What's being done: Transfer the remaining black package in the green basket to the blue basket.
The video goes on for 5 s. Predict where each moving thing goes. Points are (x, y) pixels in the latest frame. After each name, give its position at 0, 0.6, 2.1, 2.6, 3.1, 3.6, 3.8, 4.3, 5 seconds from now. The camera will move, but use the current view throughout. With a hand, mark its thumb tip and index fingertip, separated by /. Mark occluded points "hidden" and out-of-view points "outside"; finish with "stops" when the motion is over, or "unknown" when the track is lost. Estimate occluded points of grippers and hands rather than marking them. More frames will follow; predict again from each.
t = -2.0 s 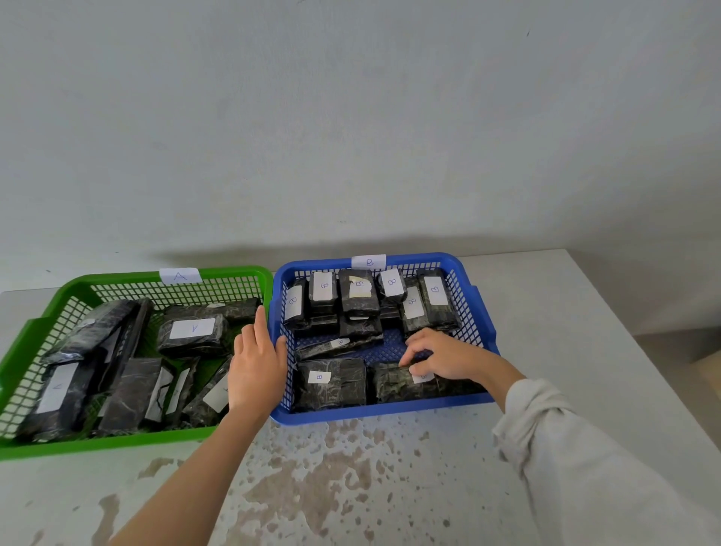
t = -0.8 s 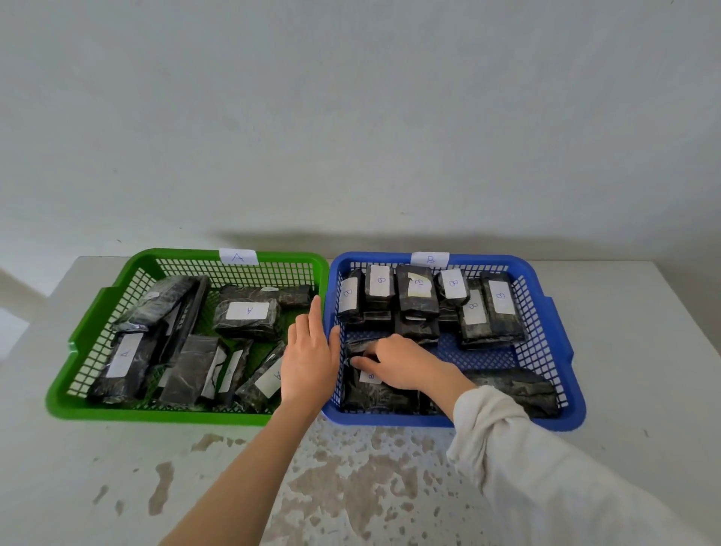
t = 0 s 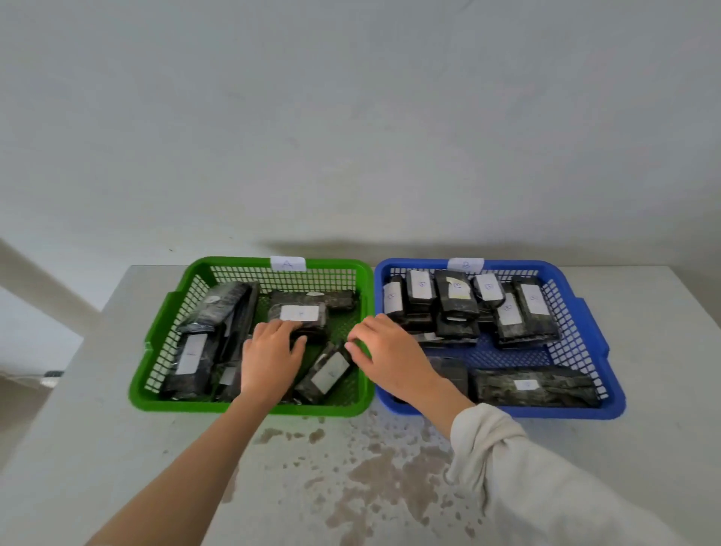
black package with large bold A label: (251, 360) (245, 350) (204, 301) (202, 299) (212, 298) (207, 313) (222, 315) (264, 313) (260, 322)
small flat black package labeled A: (300, 315) (300, 315) (299, 325) (279, 334) (302, 296) (290, 278) (298, 271) (328, 265) (329, 286)
thick black package labeled A: (293, 299) (293, 299) (278, 317) (264, 313) (280, 284) (268, 281) (271, 278) (276, 276) (276, 276)
slim black package labeled A: (326, 374) (317, 372) (305, 371) stops
left hand: (303, 333)/(295, 320) (253, 340)/(240, 309) (201, 273)/(199, 274) (197, 272)/(194, 269) (206, 272)/(202, 267) (211, 283)/(208, 276) (228, 287)/(226, 279) (270, 283)/(264, 275) (271, 294)/(270, 275)
right hand: (349, 340)/(353, 340) (337, 347)/(329, 337) (305, 317)/(312, 320) (284, 330)/(286, 336) (309, 298)/(307, 297) (296, 275)/(305, 272) (304, 272)/(309, 273) (345, 260)/(340, 252) (342, 271)/(333, 269)

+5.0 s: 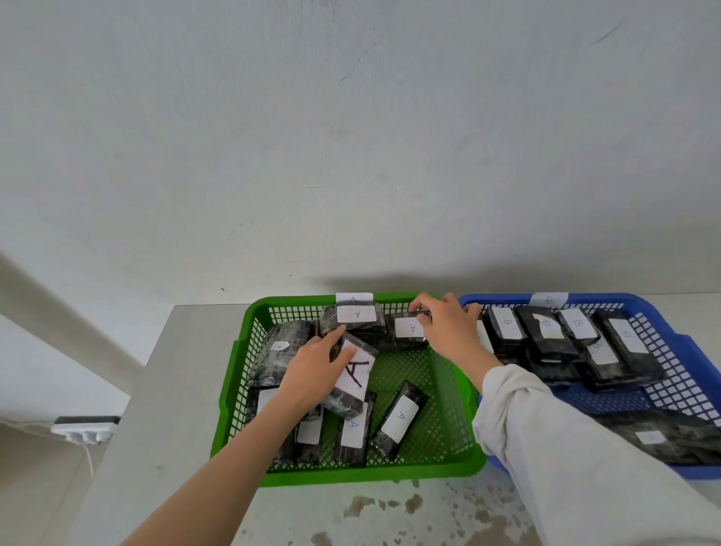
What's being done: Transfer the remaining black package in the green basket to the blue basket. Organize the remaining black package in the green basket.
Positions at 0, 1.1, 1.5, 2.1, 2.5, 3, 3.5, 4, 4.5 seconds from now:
black package with large bold A label: (350, 375) (357, 370) (355, 380) (307, 374) (348, 386) (429, 431) (422, 437) (417, 432) (417, 432)
small flat black package labeled A: (408, 328) (371, 341) (365, 351) (328, 358) (373, 375) (446, 421) (445, 431) (438, 427) (438, 427)
slim black package labeled A: (399, 419) (399, 419) (399, 419) (395, 418) (451, 308) (463, 329) (444, 331) (441, 351) (443, 357)
slim black package labeled A: (355, 428) (355, 428) (355, 428) (355, 428) (355, 428) (355, 428) (355, 428) (358, 436) (390, 436)
left hand: (353, 340)/(344, 316) (348, 341)/(332, 337) (350, 333)/(334, 334) (312, 329)/(289, 320) (354, 341)/(335, 328) (428, 388)/(401, 371) (425, 390)/(402, 383) (367, 424)/(367, 382) (386, 412)/(392, 384)
right hand: (421, 310)/(410, 308) (366, 352)/(377, 339) (358, 363)/(376, 323) (410, 404)/(399, 397) (446, 316)/(452, 318) (457, 337)/(454, 327) (438, 340)/(438, 333) (416, 363)/(437, 351) (417, 356)/(446, 359)

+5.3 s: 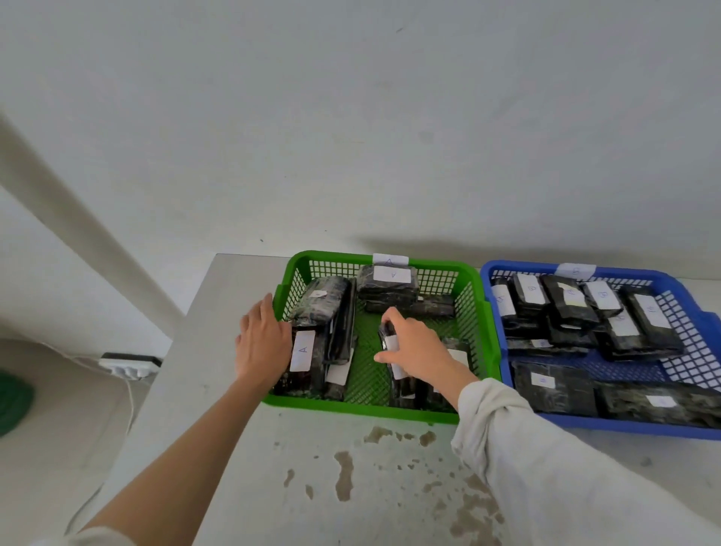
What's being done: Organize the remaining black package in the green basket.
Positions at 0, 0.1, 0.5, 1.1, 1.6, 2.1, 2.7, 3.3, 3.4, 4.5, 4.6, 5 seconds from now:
slim black package labeled A: (395, 355) (400, 366) (407, 375) stops
shiny black package with tiny label: (319, 301) (319, 301) (319, 301) (350, 278) (397, 316) (414, 291) (422, 296) (418, 316) (397, 331) (364, 371) stops
slim black package labeled A: (338, 373) (338, 373) (338, 373) (338, 373) (338, 373) (338, 373) hidden hidden hidden (311, 365) (310, 367) (336, 344)
large flat black package labeled A: (341, 321) (341, 321) (341, 321) (341, 321) (341, 321) (341, 321) (329, 306) (326, 294) (325, 291) (321, 291) (319, 292) (314, 291)
left hand: (281, 319)/(269, 293) (279, 319)/(270, 293) (277, 318)/(267, 294) (315, 292)/(309, 286) (371, 305)/(364, 298) (375, 293)/(381, 310) (361, 369)/(356, 325) (338, 333)/(342, 305) (334, 329)/(338, 304) (338, 326)/(333, 312) (333, 325)/(333, 314) (327, 321)/(327, 312)
right hand: (373, 354)/(385, 322) (379, 359)/(391, 327) (341, 318)/(353, 314) (353, 295)/(365, 285) (414, 312)/(425, 294) (424, 300)/(434, 287) (434, 293)/(441, 293) (427, 297)/(429, 309) (403, 315)/(405, 320) (343, 310)/(333, 314) (340, 314)/(330, 318) (343, 319)/(349, 316)

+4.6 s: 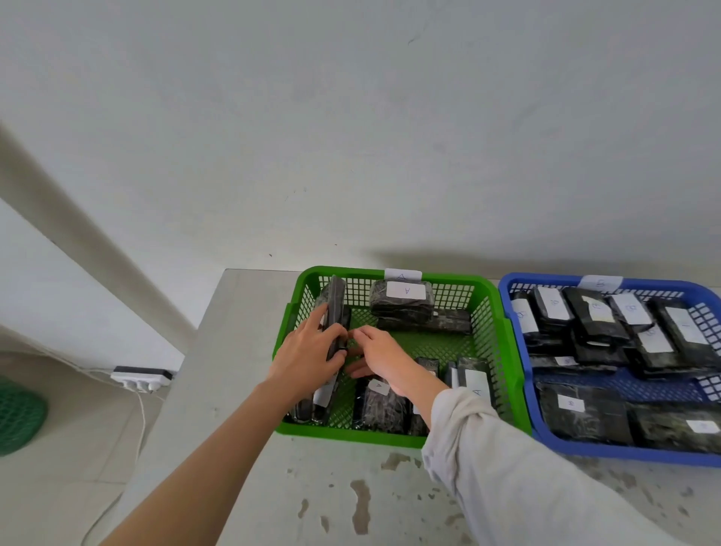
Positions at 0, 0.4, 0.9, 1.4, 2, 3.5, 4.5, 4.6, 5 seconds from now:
slim black package labeled A: (323, 394) (350, 368) (401, 393) stops
large flat black package labeled A: (331, 312) (325, 312) (321, 310) (354, 320) (342, 329) (454, 293) (460, 303) (455, 303) (444, 304)
small black package labeled A: hidden (341, 325) (341, 325) (341, 325) hidden (376, 346) (427, 397) stops
medium black package labeled A: (301, 410) (301, 410) (301, 410) (301, 410) (319, 389) (334, 387) (339, 386) (332, 382) (333, 389)
left hand: (346, 346)/(346, 333) (339, 342)/(339, 332) (332, 340)/(332, 325) (367, 357)/(374, 328) (323, 349)/(323, 331) (363, 322)/(355, 317) (351, 351)/(355, 328) (325, 361)/(332, 320) (331, 371)/(329, 345)
right hand: (353, 333)/(343, 337) (357, 338)/(362, 335) (402, 359)/(404, 355) (410, 364)/(406, 347) (351, 333)/(362, 321) (478, 289)/(474, 288) (484, 298)/(481, 296) (480, 299)/(476, 297) (469, 301)/(463, 299)

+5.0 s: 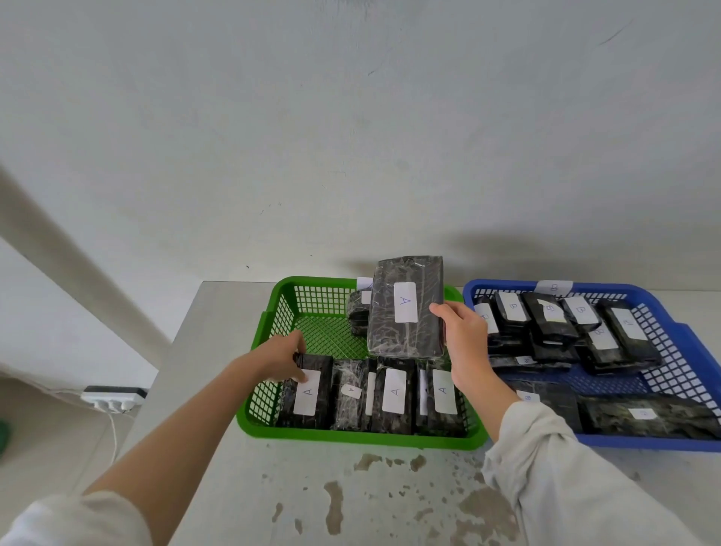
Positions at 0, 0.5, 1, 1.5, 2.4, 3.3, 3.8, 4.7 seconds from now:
thick black package labeled A: (360, 303) (360, 303) (360, 303) (360, 303) (360, 303) (360, 303) (357, 303) (289, 394)
large flat black package labeled A: (406, 306) (406, 307) (322, 294) (271, 315) (271, 351) (256, 347) stops
medium black package labeled A: (306, 393) (342, 391) stops
left hand: (306, 376)/(304, 352) (332, 365)/(332, 353) (335, 388)/(324, 366) (323, 388)/(324, 371) (266, 330)/(263, 318) (266, 331)/(263, 322) (265, 331)/(263, 324) (259, 329)/(268, 351)
right hand: (432, 305)/(427, 303) (432, 306)/(429, 305) (364, 305)/(378, 285) (333, 337)/(335, 280) (306, 363)/(331, 311) (328, 324)/(331, 303) (372, 311)/(377, 289) (280, 369)/(302, 362)

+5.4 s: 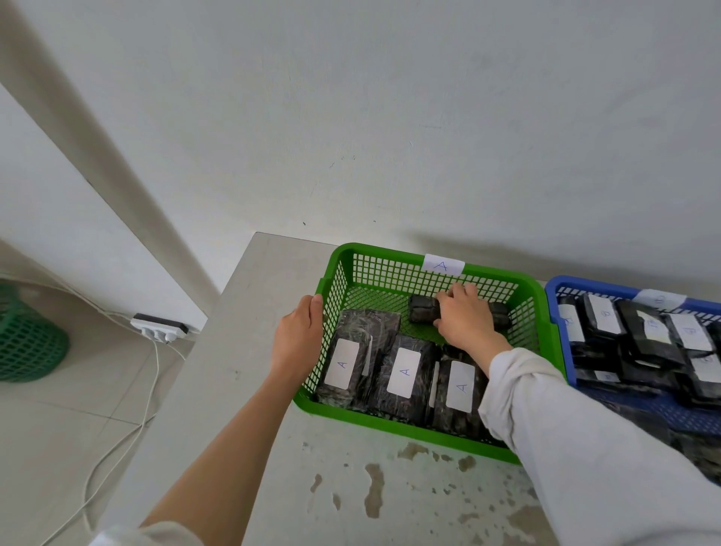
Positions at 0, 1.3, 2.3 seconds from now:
long narrow black package: (456, 313) (377, 276) (386, 298)
right hand: (434, 316)/(439, 295) (390, 247)/(433, 257) (412, 299)/(431, 310)

